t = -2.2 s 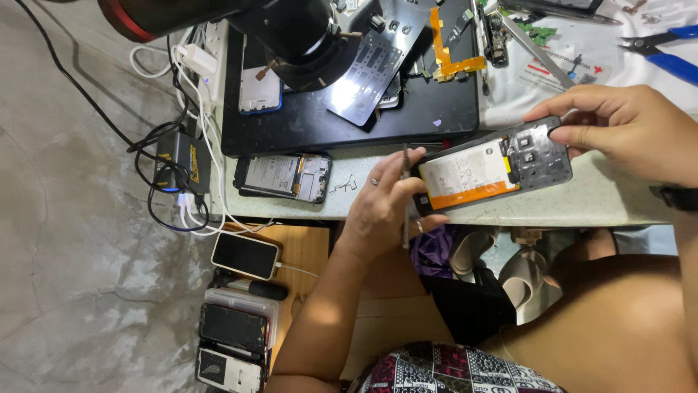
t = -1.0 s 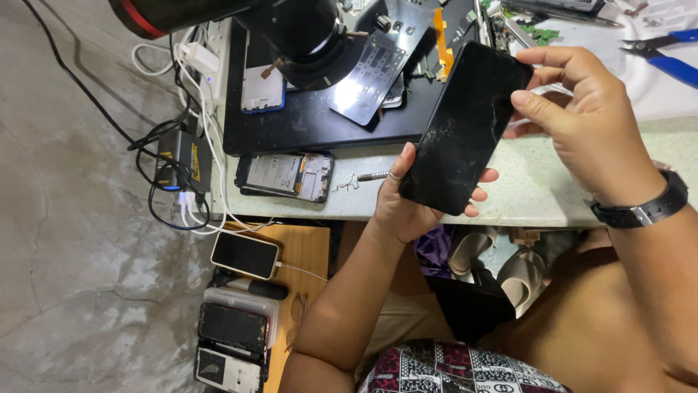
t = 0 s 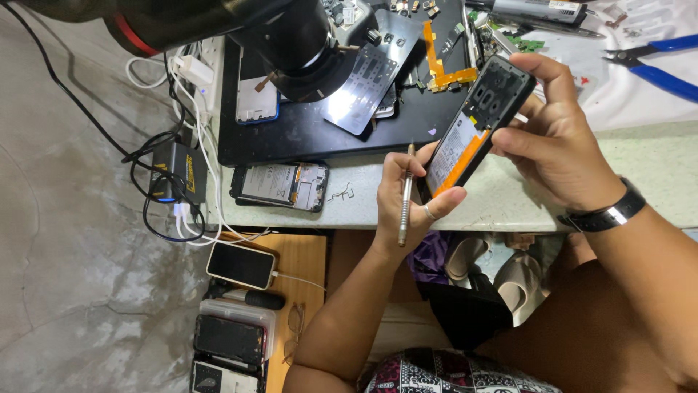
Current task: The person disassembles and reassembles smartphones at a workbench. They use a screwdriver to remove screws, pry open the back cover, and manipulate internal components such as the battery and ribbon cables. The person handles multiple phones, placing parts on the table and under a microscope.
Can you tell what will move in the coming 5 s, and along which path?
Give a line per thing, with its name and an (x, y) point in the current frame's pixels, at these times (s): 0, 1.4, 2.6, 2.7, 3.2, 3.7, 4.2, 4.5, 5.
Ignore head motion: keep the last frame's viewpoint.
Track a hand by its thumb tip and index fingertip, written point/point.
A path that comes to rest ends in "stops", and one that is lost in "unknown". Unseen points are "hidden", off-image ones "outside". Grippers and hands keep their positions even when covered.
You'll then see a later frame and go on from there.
smartphone body with orange battery tab: (478, 129) (457, 124) (431, 128) (430, 129) (449, 137) (442, 124) (459, 125) (453, 118) (499, 143)
detached phone display panel: hidden (497, 124) (497, 146) (497, 149) (504, 141) (498, 133) (498, 129) (492, 123) hidden
metal craft knife: (407, 194) (393, 194) (384, 194) (385, 194) (388, 196) (389, 189) (397, 187) (397, 183) (411, 194)
left hand: (460, 194)/(420, 170) (437, 196)/(409, 168) (418, 206)/(398, 172) (419, 208)/(399, 171) (431, 216)/(403, 172) (417, 204)/(408, 166) (429, 203)/(415, 164) (422, 195)/(416, 162) (466, 210)/(423, 173)
right hand: (497, 139)/(519, 64) (461, 183)/(467, 105) (459, 208)/(489, 90) (458, 212)/(491, 91) (462, 210)/(483, 97) (470, 189)/(488, 84) (472, 187)/(487, 83) (469, 174)/(488, 83) (488, 199)/(483, 101)

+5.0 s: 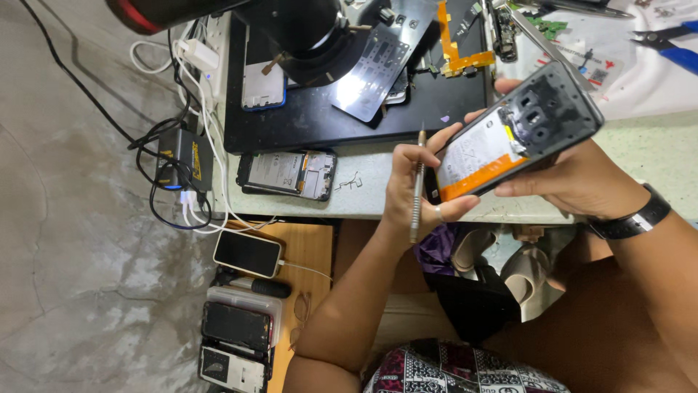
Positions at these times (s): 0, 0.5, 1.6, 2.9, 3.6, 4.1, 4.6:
smartphone body with orange battery tab: (513, 133) (531, 140) (522, 145) (537, 154) (531, 153) (528, 149) (528, 141)
metal craft knife: (419, 186) (410, 184) (398, 180) (415, 195) (427, 201) (431, 210) (444, 206)
left hand: (476, 202)/(433, 164) (467, 216)/(424, 165) (447, 198)/(413, 162) (439, 184)/(426, 191) (434, 198)/(431, 198) (442, 196)/(435, 196) (449, 191)/(447, 192)
right hand: (500, 191)/(498, 89) (533, 190)/(528, 91) (515, 174)/(530, 114) (524, 167)/(546, 140) (508, 176)/(544, 132) (493, 183)/(539, 123) (485, 186)/(535, 117)

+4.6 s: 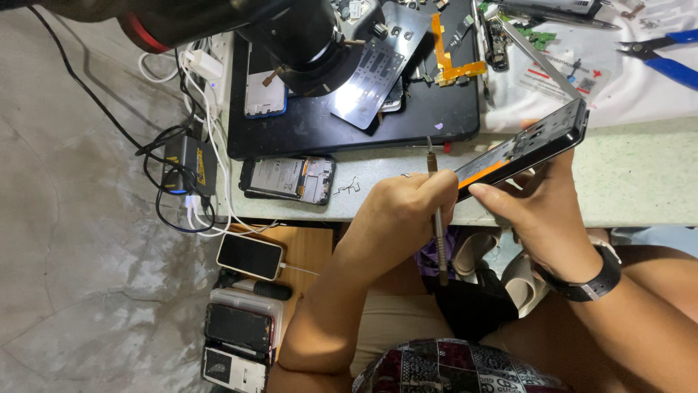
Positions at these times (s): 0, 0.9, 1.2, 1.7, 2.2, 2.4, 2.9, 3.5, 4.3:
smartphone body with orange battery tab: (519, 151) (526, 142) (520, 147) (514, 158) (512, 162) (508, 166) (502, 169) (506, 153) (513, 152)
detached phone display panel: hidden (541, 147) (538, 148) (521, 167) (518, 171) (514, 174) (503, 184) (506, 177) (506, 178)
metal craft knife: (437, 214) (436, 219) (440, 222) (435, 225) (433, 226) (433, 228) (434, 221) (434, 214) (429, 208)
left hand: (443, 200)/(440, 201) (479, 192)/(450, 200) (479, 189)/(450, 200) (473, 197)/(444, 205) (472, 200)/(439, 205) (469, 200)/(437, 208) (470, 194)/(435, 199) (464, 185)/(440, 195) (459, 185)/(431, 191)
right hand: (479, 193)/(527, 126) (486, 198)/(547, 110) (486, 193)/(552, 112) (502, 197)/(551, 110) (505, 198)/(547, 113) (506, 195)/(547, 113) (502, 199)/(533, 122) (504, 197)/(514, 129) (506, 198)/(502, 140)

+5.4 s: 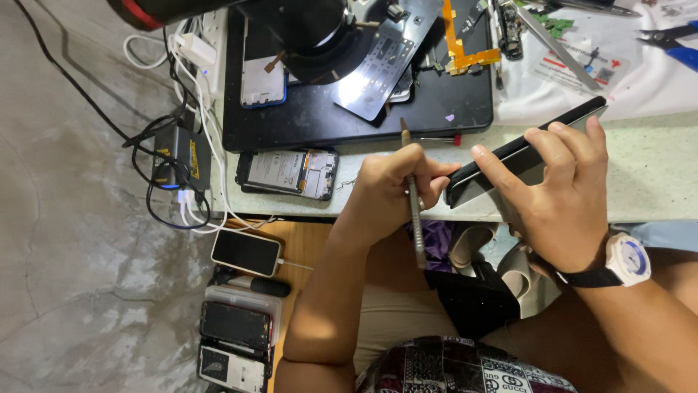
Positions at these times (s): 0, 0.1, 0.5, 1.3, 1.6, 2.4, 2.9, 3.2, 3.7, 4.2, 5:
smartphone body with orange battery tab: (521, 145) (521, 145) (516, 140) (525, 131) (519, 142) (642, 90) (533, 119) (515, 128) (513, 126) (523, 121) (530, 120)
metal craft knife: (413, 194) (416, 193) (425, 192) (453, 187) (435, 201) (477, 153) (463, 159) (436, 166) stops
black phone back cover: (387, 59) (387, 59) (387, 59) (387, 59) (387, 59) (387, 59) (387, 59) (387, 59) (397, 50) (535, 120) (543, 118)
left hand: (444, 180)/(424, 185) (445, 179)/(423, 183) (443, 185)/(425, 179) (456, 165)/(443, 159) (458, 177)/(436, 184) (463, 174)/(437, 152) (449, 171)/(448, 163) (399, 118)/(381, 102) (378, 106)/(354, 85) (497, 197)/(515, 189) (486, 206)/(514, 184)
right hand: (504, 178)/(477, 151) (503, 180)/(475, 154) (501, 175)/(468, 161) (512, 162)/(504, 132) (509, 172)/(540, 114) outside/(621, 79) (546, 123)/(505, 96) (498, 153)/(490, 116) (533, 130)/(491, 109) (586, 119)/(493, 104) (573, 116)/(490, 109)

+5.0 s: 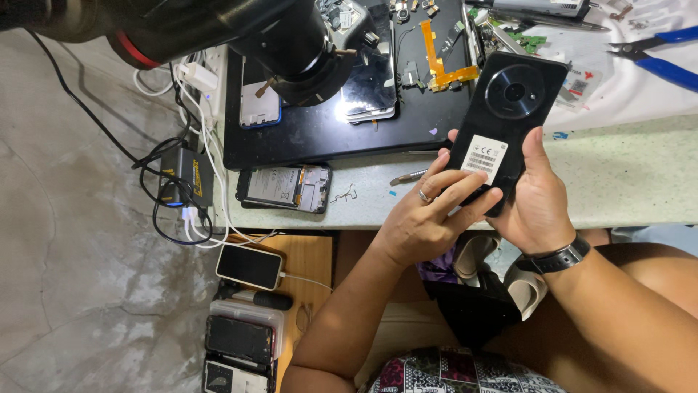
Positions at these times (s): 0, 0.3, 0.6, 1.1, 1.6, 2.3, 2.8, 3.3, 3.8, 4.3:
smartphone body with orange battery tab: (508, 131) (511, 132) (506, 134) (507, 159) (505, 181) (421, 241) (241, 120) (255, 79) (257, 74) (258, 103)
detached phone display panel: hidden hidden hidden hidden hidden hidden (241, 120) (255, 79) (257, 74) (258, 103)
black phone back cover: (508, 131) (511, 132) (504, 135) (505, 163) (503, 184) (412, 246) hidden hidden hidden hidden
left hand: (473, 214)/(498, 191) (481, 214)/(498, 192) (465, 186)/(463, 181) (477, 218)/(470, 198) (463, 239)/(474, 223) (396, 290)/(416, 262) (267, 155)/(226, 142) (281, 105)/(239, 89) (288, 103)/(251, 80) (331, 201)/(323, 199)
right hand: (546, 126)/(473, 122) (542, 129)/(475, 124) (537, 137)/(468, 127) (565, 125)/(529, 121) (574, 134)/(553, 131) (451, 187)/(435, 173) (413, 213)/(406, 203) (445, 192)/(446, 177) (459, 171)/(454, 163) (469, 153)/(473, 143)

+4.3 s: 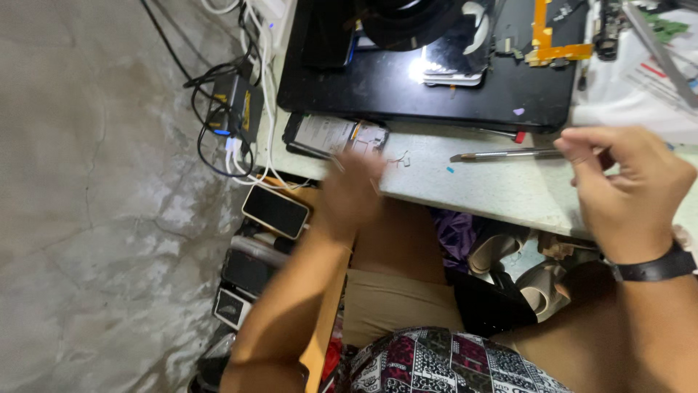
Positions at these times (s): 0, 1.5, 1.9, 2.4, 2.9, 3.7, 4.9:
opened phone chassis with grey battery: (334, 136) (334, 136) (340, 143) (330, 163) (449, 207) (588, 165) outside
flat black phone panel: hidden hidden hidden (362, 152) (362, 152) (337, 153) (334, 133)
left hand: (383, 162)/(374, 159) (339, 172)/(356, 150) (333, 181)/(338, 165) (332, 195)/(325, 193) (429, 250)/(403, 257) (373, 191)/(368, 165) (548, 125)/(551, 104)
right hand: (561, 143)/(571, 132) (516, 165)/(519, 163) (509, 166)/(511, 162) (501, 168)/(503, 164) (504, 168)/(513, 149) (551, 137)/(559, 125) (642, 146)/(594, 139)

